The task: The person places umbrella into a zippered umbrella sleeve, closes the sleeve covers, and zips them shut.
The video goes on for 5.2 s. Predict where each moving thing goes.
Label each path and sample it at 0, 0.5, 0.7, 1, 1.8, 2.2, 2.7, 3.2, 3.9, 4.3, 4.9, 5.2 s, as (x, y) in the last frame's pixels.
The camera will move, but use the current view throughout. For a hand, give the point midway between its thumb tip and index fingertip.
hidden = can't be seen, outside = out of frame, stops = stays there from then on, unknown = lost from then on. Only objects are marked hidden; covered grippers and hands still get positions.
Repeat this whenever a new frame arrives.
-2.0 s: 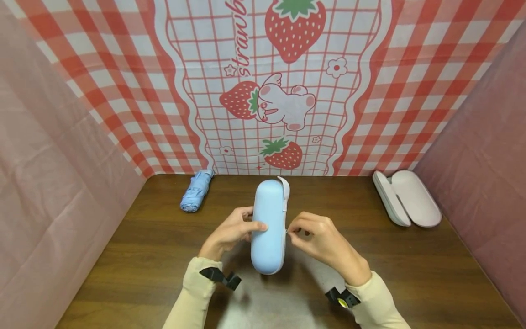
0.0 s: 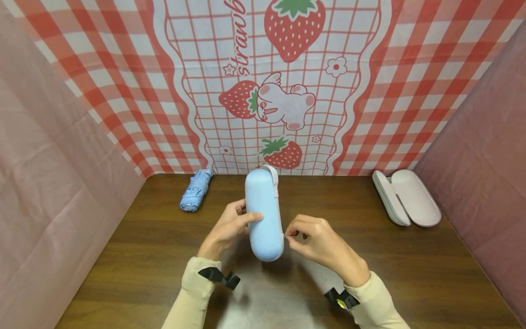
light blue zippered umbrella case: (265, 215) (261, 210) (262, 211) (262, 211) (259, 207) (258, 206) (257, 206) (255, 204) (253, 202) (255, 202) (250, 198) (259, 202)
left hand: (267, 208) (263, 205) (265, 205) (266, 205) (262, 201) (261, 199) (259, 198) (258, 196) (256, 195) (257, 195) (252, 192) (260, 195)
right hand: (293, 236) (289, 234) (288, 233) (287, 235) (292, 244) (291, 243) (290, 246) (287, 246) (281, 247) (279, 250) (287, 237) (288, 218)

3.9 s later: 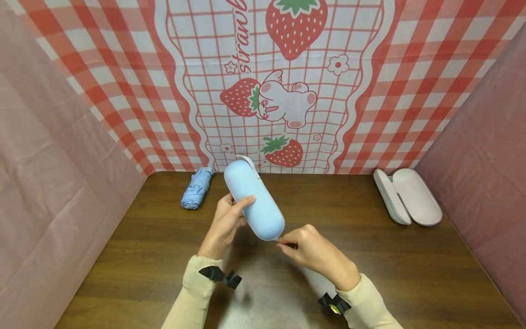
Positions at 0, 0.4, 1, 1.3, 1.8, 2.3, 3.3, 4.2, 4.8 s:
light blue zippered umbrella case: (254, 200) (256, 200) (251, 197) (260, 200) (270, 202) (277, 201) (283, 211) (280, 244) (278, 245)
left hand: (257, 193) (258, 193) (253, 190) (261, 193) (271, 201) (274, 205) (264, 198) (290, 237) (291, 240)
right hand: (281, 246) (280, 248) (288, 235) (288, 217) (290, 220) (298, 215) (302, 211) (293, 224) (297, 224)

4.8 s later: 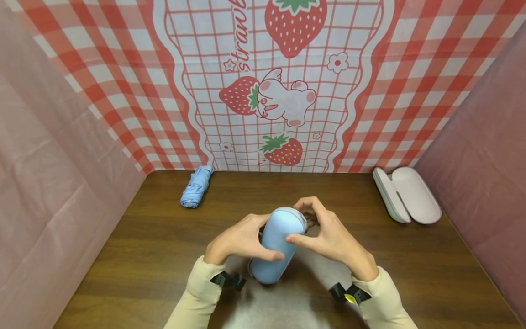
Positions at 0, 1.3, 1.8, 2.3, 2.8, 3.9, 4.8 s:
right hand: (296, 223) (305, 215) stops

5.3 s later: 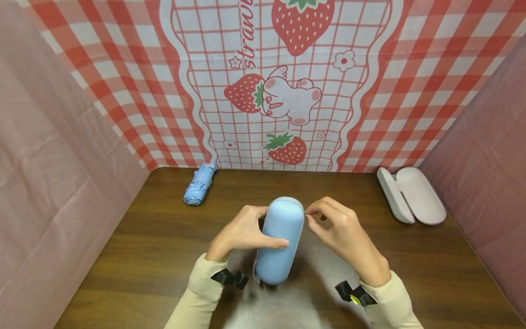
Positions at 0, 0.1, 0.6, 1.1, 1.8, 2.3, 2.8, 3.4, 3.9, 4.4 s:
right hand: (311, 215) (311, 214) (310, 214) (312, 214) (316, 216) (316, 217) (314, 222) (309, 225) (308, 226) (306, 229)

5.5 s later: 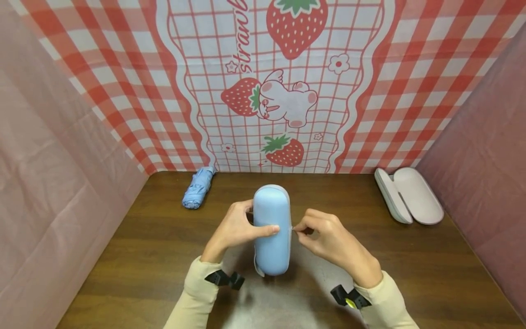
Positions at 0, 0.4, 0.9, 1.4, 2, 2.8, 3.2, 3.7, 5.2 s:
light blue zippered umbrella case: (272, 229) (272, 227) (270, 223) (269, 223) (267, 222) stops
left hand: (278, 217) (278, 215) (277, 210) (276, 208) (275, 208) (272, 206) stops
right hand: (302, 232) (302, 233) (300, 235) (300, 236) (300, 239) (300, 243) stops

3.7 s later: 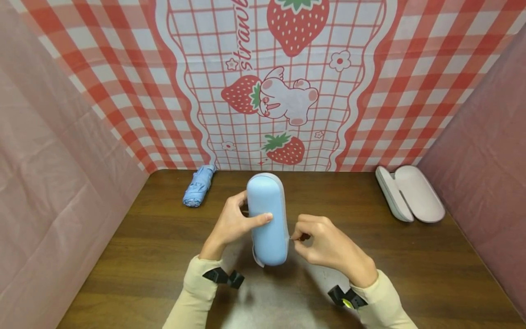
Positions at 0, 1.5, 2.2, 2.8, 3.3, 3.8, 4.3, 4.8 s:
light blue zippered umbrella case: (268, 219) (266, 217) (265, 216) (265, 216) (266, 215) (264, 214) (260, 210) (260, 210)

